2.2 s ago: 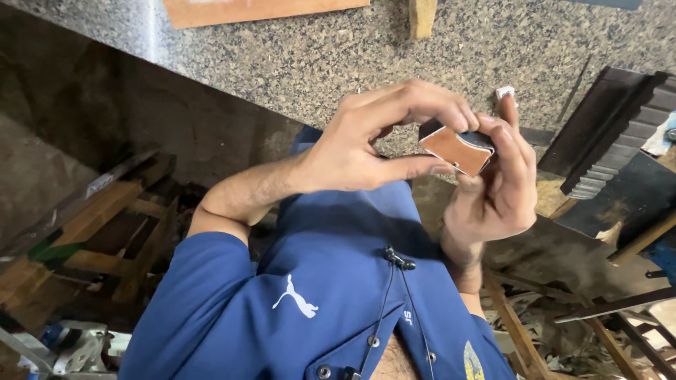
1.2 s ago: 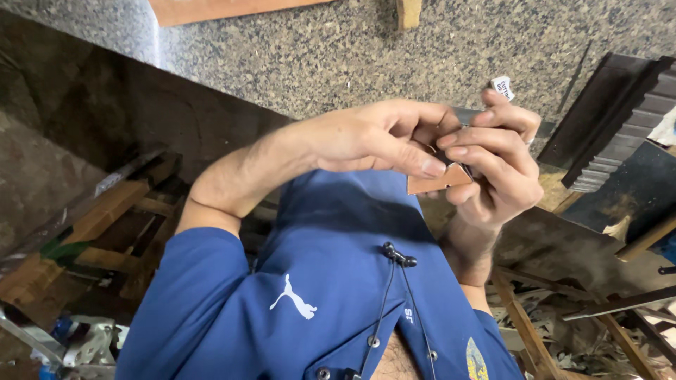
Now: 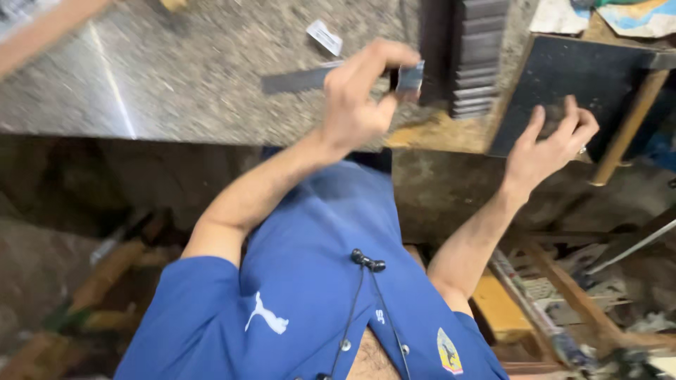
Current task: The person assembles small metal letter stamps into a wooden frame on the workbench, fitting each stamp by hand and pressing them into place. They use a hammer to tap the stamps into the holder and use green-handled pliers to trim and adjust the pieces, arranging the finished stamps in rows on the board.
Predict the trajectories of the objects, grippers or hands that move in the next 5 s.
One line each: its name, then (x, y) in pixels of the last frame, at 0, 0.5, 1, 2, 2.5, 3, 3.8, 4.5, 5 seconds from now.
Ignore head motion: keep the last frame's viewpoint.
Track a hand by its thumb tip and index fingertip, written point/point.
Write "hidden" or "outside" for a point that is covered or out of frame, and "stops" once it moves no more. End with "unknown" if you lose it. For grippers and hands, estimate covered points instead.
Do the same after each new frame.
bent steel cutting die: (408, 78) (473, 41) (487, 36) (495, 34) (489, 32) (506, 89) (588, 105) (569, 89) (565, 80)
small shaped wooden block: (409, 95) hidden hidden hidden hidden (517, 108) (601, 120) (576, 109) (572, 94)
wooden-handled hammer: (634, 114) (640, 106) (572, 123) (529, 93) (570, 124) (544, 125) (538, 124) stops
left hand: (405, 86)/(407, 60) (461, 49)/(472, 30) (464, 50)/(482, 23) (469, 47)/(486, 25) (478, 46)/(484, 22) (510, 121)/(516, 81) (579, 125)/(585, 89) (559, 107)/(560, 96) (548, 96)/(552, 82)
right hand: (530, 108)/(566, 95) (612, 105)/(664, 95) (555, 134)/(558, 125) (527, 110)/(542, 83) (577, 119)/(596, 86) (564, 111)/(567, 93) (564, 140)/(607, 115) (580, 121)/(589, 100) (546, 108)/(581, 93)

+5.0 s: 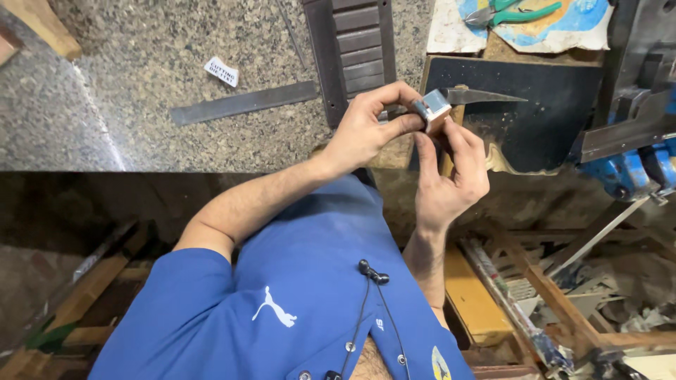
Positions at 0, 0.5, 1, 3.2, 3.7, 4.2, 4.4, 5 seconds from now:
bent steel cutting die: (432, 107) (486, 114) (536, 70) hidden hidden (671, 59) outside (578, 129)
small shaped wooden block: (438, 120) (490, 126) (541, 138) (515, 133) (515, 133) (515, 133) (515, 133) (587, 158)
steel lever of the blue bending machine: (591, 239) (591, 239) (591, 239) (543, 224) (552, 234) (560, 225) (597, 235) (597, 235)
left hand: (421, 122)/(424, 108) (465, 120)/(478, 109) (532, 87)/(536, 71) (623, 52)/(628, 41) (633, 51)/(643, 38) outside outside (555, 140)/(565, 130)
right hand: (420, 133)/(445, 119) (475, 136)/(495, 128) (539, 148)/(551, 142) (544, 255)/(550, 261) (546, 256)/(555, 258) (554, 251)/(564, 254) (597, 222)/(610, 219) (583, 171)/(615, 147)

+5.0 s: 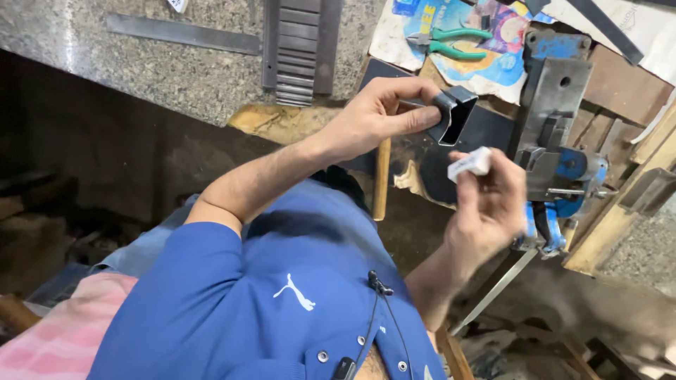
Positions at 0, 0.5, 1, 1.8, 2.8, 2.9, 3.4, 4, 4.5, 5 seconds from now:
bent steel cutting die: (454, 114) (408, 110) (415, 135) (419, 145) (415, 161) (416, 164) (412, 173) (401, 209) (375, 208) (378, 203)
small shaped wooden block: (470, 165) (434, 134) (426, 152) (425, 160) (418, 173) (418, 178) (416, 179) (404, 212) (378, 212) (381, 207)
left hand: (434, 119)/(445, 115) (382, 123)/(393, 107) (378, 141)/(395, 128) (409, 155)/(429, 139) (398, 182)/(410, 148) (397, 189)/(412, 150) (394, 181)/(409, 157) (393, 198)/(398, 196) (371, 203)/(391, 188) (372, 195)/(393, 187)
right hand: (462, 171)/(490, 153) (408, 136)/(448, 125) (400, 155)/(440, 156) (402, 168)/(438, 159) (421, 182)/(447, 154) (421, 181)/(446, 155) (405, 186)/(425, 162) (394, 224)/(419, 187) (372, 233)/(383, 191) (381, 219)/(380, 171)

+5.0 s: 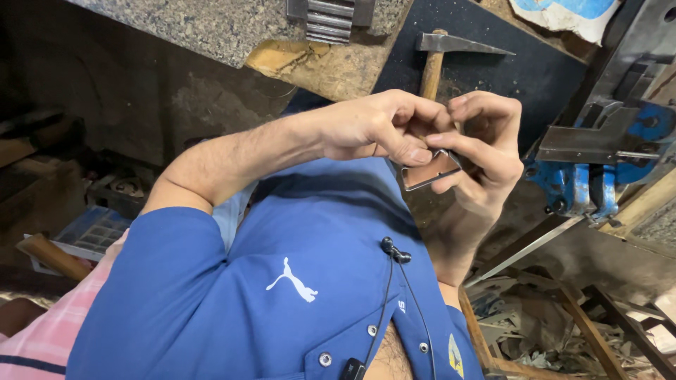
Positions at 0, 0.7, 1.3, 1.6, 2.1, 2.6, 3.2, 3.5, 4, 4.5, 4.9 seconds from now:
bent steel cutting die: (432, 169) (442, 109) (432, 117) (435, 119) (440, 129) (440, 124) (467, 115) (474, 113) (471, 103) (470, 106) (475, 83)
small shaped wooden block: (432, 172) (440, 121) (423, 130) (436, 133) (446, 140) (439, 122) (458, 115) (460, 111) (449, 100) (457, 101) (456, 85)
left hand: (426, 160)/(449, 148) (426, 114)/(438, 92) (417, 113)/(427, 94) (419, 125)/(434, 96) (423, 148)/(442, 109) (427, 102)/(437, 105) (462, 104)/(461, 111) (466, 100)/(463, 110) (466, 98)/(460, 101) (472, 91)/(469, 103) (472, 79)/(471, 73)
right hand: (436, 190)/(437, 129) (432, 127)/(454, 98) (439, 138)/(449, 107) (460, 138)/(459, 113) (474, 151)/(469, 128) (478, 140)/(434, 109) (490, 122)/(484, 109) (499, 117)/(491, 110) (491, 121)/(468, 111) (489, 111)/(481, 104) (475, 108)/(511, 95)

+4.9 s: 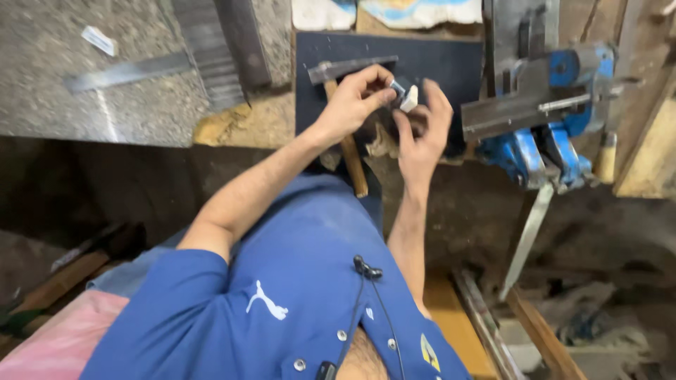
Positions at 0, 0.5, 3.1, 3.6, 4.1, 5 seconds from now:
bent steel cutting die: (398, 93) (417, 97) hidden hidden hidden (422, 73)
small shaped wooden block: (410, 99) (425, 108) (410, 106) (410, 106) (410, 106) hidden
steel lever of the blue bending machine: (527, 241) (527, 241) (501, 246) (518, 254) (522, 239) (526, 238)
left hand: (393, 91)/(392, 87) (411, 100)/(414, 85) unknown
right hand: (406, 114)/(432, 92) (416, 111)/(429, 99) (497, 281)/(508, 291) (507, 276)/(517, 284) (505, 272)/(521, 275) (412, 92)/(436, 75)

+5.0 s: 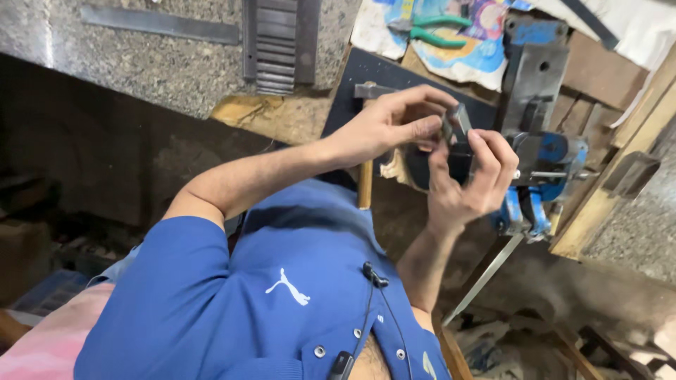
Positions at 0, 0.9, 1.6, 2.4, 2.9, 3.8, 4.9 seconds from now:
bent steel cutting die: (456, 123) (385, 123) (319, 83) (275, 46) (313, 64) outside outside
small shaped wooden block: hidden (408, 145) (340, 81) (294, 54) (323, 67) outside outside
left hand: (435, 128)/(456, 107) (373, 117)/(392, 105) (311, 87)/(326, 61) (276, 61)/(271, 32) (304, 79)/(302, 51) (69, 3)/outside outside
right hand: (442, 135)/(471, 130) (407, 162)/(423, 145) (359, 102)/(369, 71) (299, 73)/(314, 52) (321, 83)/(343, 61) (118, 12)/outside outside

